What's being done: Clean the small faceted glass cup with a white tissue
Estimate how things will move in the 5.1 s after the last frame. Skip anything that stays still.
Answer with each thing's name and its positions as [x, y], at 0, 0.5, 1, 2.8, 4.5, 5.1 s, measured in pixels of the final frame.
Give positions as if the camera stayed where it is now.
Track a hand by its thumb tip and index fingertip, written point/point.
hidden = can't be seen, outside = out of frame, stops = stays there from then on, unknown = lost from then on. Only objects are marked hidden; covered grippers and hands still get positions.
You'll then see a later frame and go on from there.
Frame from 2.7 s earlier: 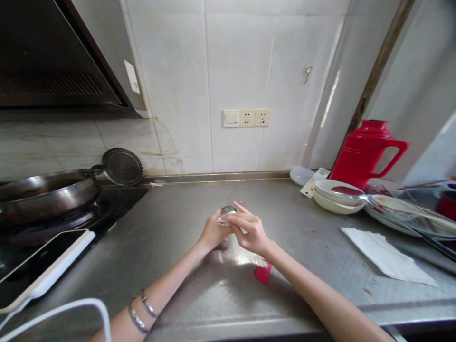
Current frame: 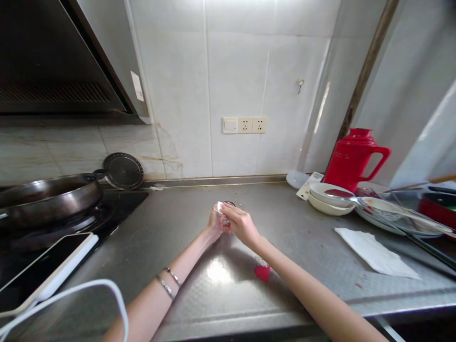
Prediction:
small faceted glass cup: hidden [228, 214] [227, 213] [228, 215] [232, 216] [235, 223]
small folded white tissue: [221, 208] [237, 217] [236, 212] [232, 220] [232, 225] [236, 207]
right hand: [229, 216]/[217, 212] [248, 226]/[231, 226] [246, 218]/[236, 213] [243, 232]/[231, 226] [243, 240]/[232, 235] [246, 211]/[236, 207]

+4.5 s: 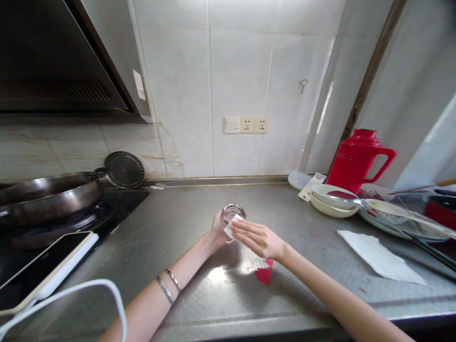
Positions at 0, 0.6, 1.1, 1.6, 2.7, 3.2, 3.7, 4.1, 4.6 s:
small faceted glass cup: [232, 217] [236, 224] [235, 217] [228, 213] [227, 219] [229, 212] [224, 212] [232, 215] [227, 218]
small folded white tissue: [233, 226] [237, 207] [227, 220] [226, 218] [223, 208] [224, 225] [235, 214] [236, 202] [227, 205]
left hand: [232, 210]/[235, 218] [232, 204]/[247, 220] [228, 206]/[235, 220] [228, 207]/[234, 213] [223, 203]/[234, 217] [224, 206]/[228, 214] [221, 204]/[234, 209] [223, 203]/[237, 214] [222, 203]/[231, 217]
right hand: [243, 242]/[232, 236] [247, 212]/[237, 208] [236, 230]/[225, 229] [239, 227]/[228, 224] [232, 214]/[222, 212] [235, 234]/[226, 233] [246, 219]/[236, 214] [242, 205]/[236, 204] [237, 214]/[225, 210]

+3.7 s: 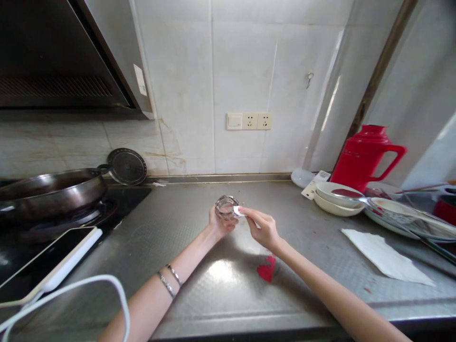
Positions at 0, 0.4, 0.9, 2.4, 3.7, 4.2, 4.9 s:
small faceted glass cup: [227, 209] [234, 213] [230, 215] hidden [234, 217] [223, 209] [226, 209]
small folded white tissue: [238, 211] [239, 199] [230, 203] [224, 214] [234, 203] [229, 210] [220, 211]
right hand: [249, 217]/[239, 211] [245, 202]/[238, 201] [240, 211]/[227, 207] [236, 223]/[222, 218] [244, 209]/[236, 205] [241, 219]/[227, 213] [229, 220]/[217, 216]

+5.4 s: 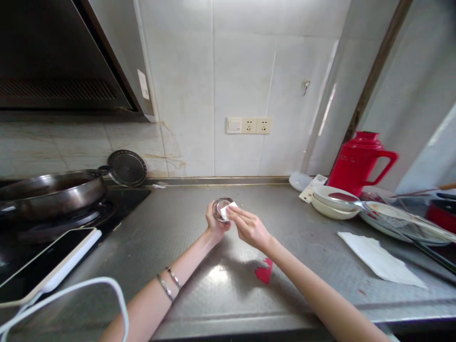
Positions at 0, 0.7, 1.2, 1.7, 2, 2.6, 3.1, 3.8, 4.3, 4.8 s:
small faceted glass cup: [223, 211] [224, 211] [230, 208] [229, 207] [231, 208] [234, 212] [235, 213] [233, 211] stops
small folded white tissue: [228, 211] [231, 211] [245, 194] [241, 204] [243, 207] [237, 204] [237, 203] [239, 204] [239, 205] [243, 204]
left hand: [214, 200]/[226, 209] [215, 200]/[229, 208] [233, 203]/[228, 196] [238, 215]/[222, 192] [239, 218]/[225, 194] [243, 222]/[227, 197] [243, 223]/[232, 200] [240, 219]/[223, 196] [240, 217]/[221, 195] unknown
right hand: [239, 221]/[224, 217] [240, 218]/[230, 215] [247, 195]/[250, 196] [243, 206]/[248, 209] [247, 201]/[247, 206] [236, 203]/[232, 201] [240, 201]/[230, 200] [241, 197]/[230, 204] [240, 196]/[229, 203] [245, 194]/[235, 203]

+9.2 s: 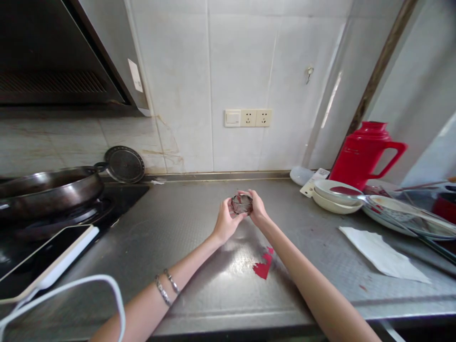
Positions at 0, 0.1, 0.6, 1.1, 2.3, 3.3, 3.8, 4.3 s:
small faceted glass cup: [241, 204] [239, 205] [233, 204] [238, 204] [237, 210] [227, 200] [237, 205] [236, 207]
left hand: [246, 215]/[234, 199] [246, 216]/[234, 200] [242, 212]/[228, 200] [243, 215]/[232, 196] [243, 224]/[239, 202] [235, 206]/[228, 199] [245, 215]/[238, 202] [244, 218]/[233, 200]
right hand: [248, 191]/[238, 192] [246, 191]/[235, 194] [243, 194]/[233, 195] [247, 191]/[238, 192] [240, 199]/[236, 199] [248, 189]/[236, 196] stops

